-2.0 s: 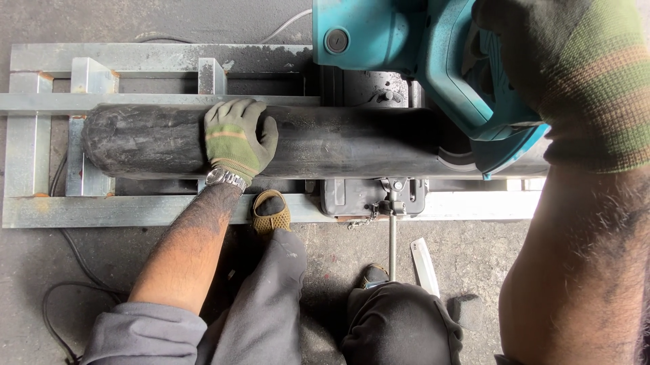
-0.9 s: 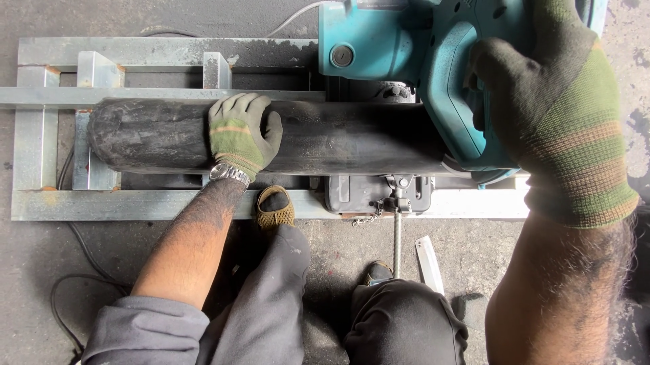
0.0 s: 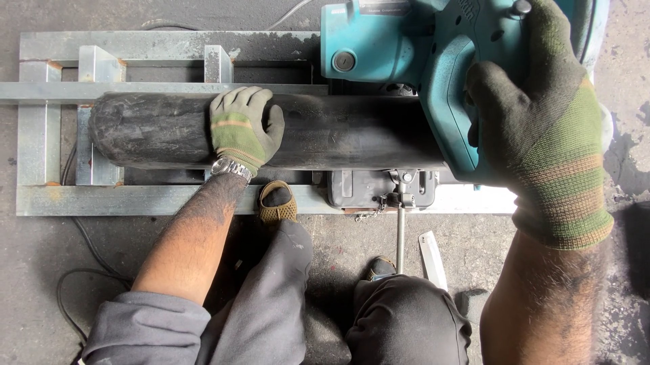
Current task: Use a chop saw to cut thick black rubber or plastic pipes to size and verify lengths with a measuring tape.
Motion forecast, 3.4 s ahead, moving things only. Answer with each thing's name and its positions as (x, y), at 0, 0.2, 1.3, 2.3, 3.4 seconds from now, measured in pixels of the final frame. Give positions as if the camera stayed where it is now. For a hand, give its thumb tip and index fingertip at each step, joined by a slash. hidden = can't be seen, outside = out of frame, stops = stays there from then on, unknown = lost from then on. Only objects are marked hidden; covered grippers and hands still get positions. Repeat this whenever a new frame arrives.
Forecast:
teal chop saw head: (472, 66) (474, 66) (469, 77) stops
right hand: (481, 69)/(517, 2) (478, 78)/(522, 2) (467, 114)/(473, 106) (465, 109)/(494, 62) (465, 120)/(467, 109)

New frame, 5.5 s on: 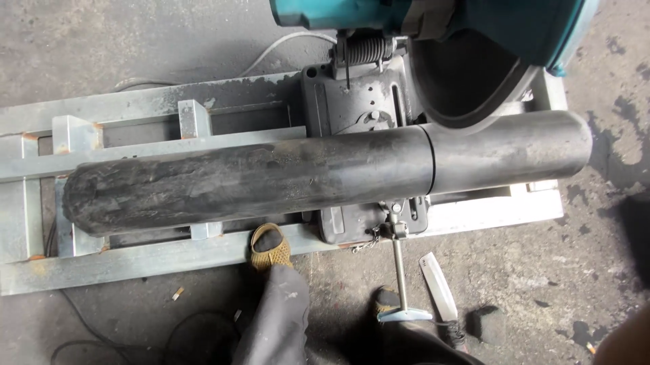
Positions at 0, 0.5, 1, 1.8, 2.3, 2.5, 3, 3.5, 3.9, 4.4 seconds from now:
white measuring tape: hidden hidden (242, 289) (368, 241) (373, 204) (374, 199) stops

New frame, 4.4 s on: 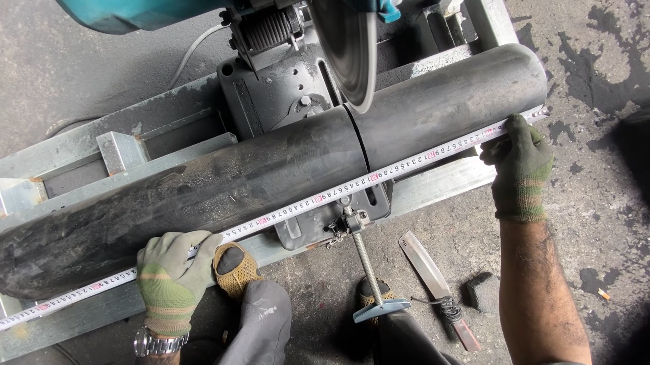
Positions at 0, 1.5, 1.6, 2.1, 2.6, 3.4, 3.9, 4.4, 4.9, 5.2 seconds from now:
white measuring tape: (289, 211) (357, 193) (352, 197) (344, 199) (343, 198) (370, 196) (365, 200) (354, 207) (346, 208) (364, 210)
left hand: (218, 240)/(207, 234) (227, 229)/(221, 218) (229, 226)/(220, 220) (221, 231)/(217, 223) (224, 231)/(214, 223) (250, 225)/(240, 217) (263, 227)/(253, 225) (263, 229)/(254, 226) stops
right hand: (515, 118)/(498, 132) (529, 118)/(521, 134) (530, 118)/(519, 135) (532, 118)/(515, 131) (533, 118)/(514, 132) (530, 118)/(522, 131) (540, 113)/(532, 128) stops

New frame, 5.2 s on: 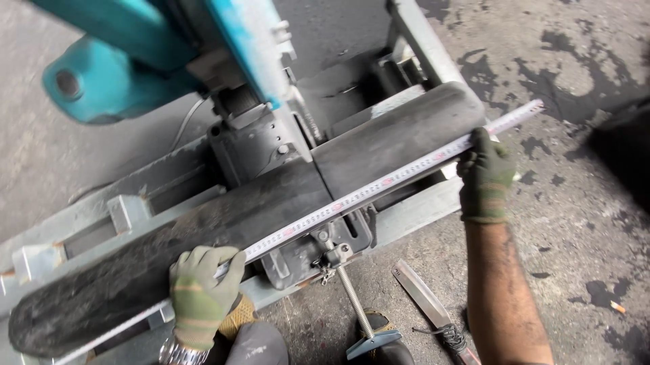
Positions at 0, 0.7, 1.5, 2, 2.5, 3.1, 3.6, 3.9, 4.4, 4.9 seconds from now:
white measuring tape: (310, 222) (317, 223) (318, 296) (237, 362) outside outside outside outside hidden hidden
vise screw with T-handle: (356, 305) (356, 305) (356, 305) (356, 305) (347, 317) (364, 308) (370, 305) (373, 304) (334, 311) (334, 297)
left hand: (242, 256)/(236, 254) (224, 261)/(214, 254) unknown
right hand: (480, 129)/(475, 141) (479, 139)/(469, 153) (344, 273)/(346, 284) (377, 308)/(364, 308) (368, 311)/(342, 342) (386, 353)/(391, 335) unknown

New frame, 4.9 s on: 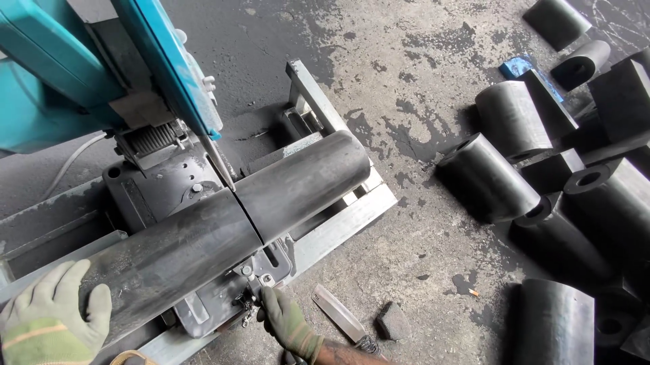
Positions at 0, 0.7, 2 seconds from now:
vise screw with T-handle: (276, 312) (274, 317) (318, 296)
left hand: (100, 288)/(76, 275) (105, 285)/(82, 270) (149, 291)/(125, 270)
right hand: (266, 290)/(256, 301) (268, 306)/(268, 309) (296, 299)/(298, 290)

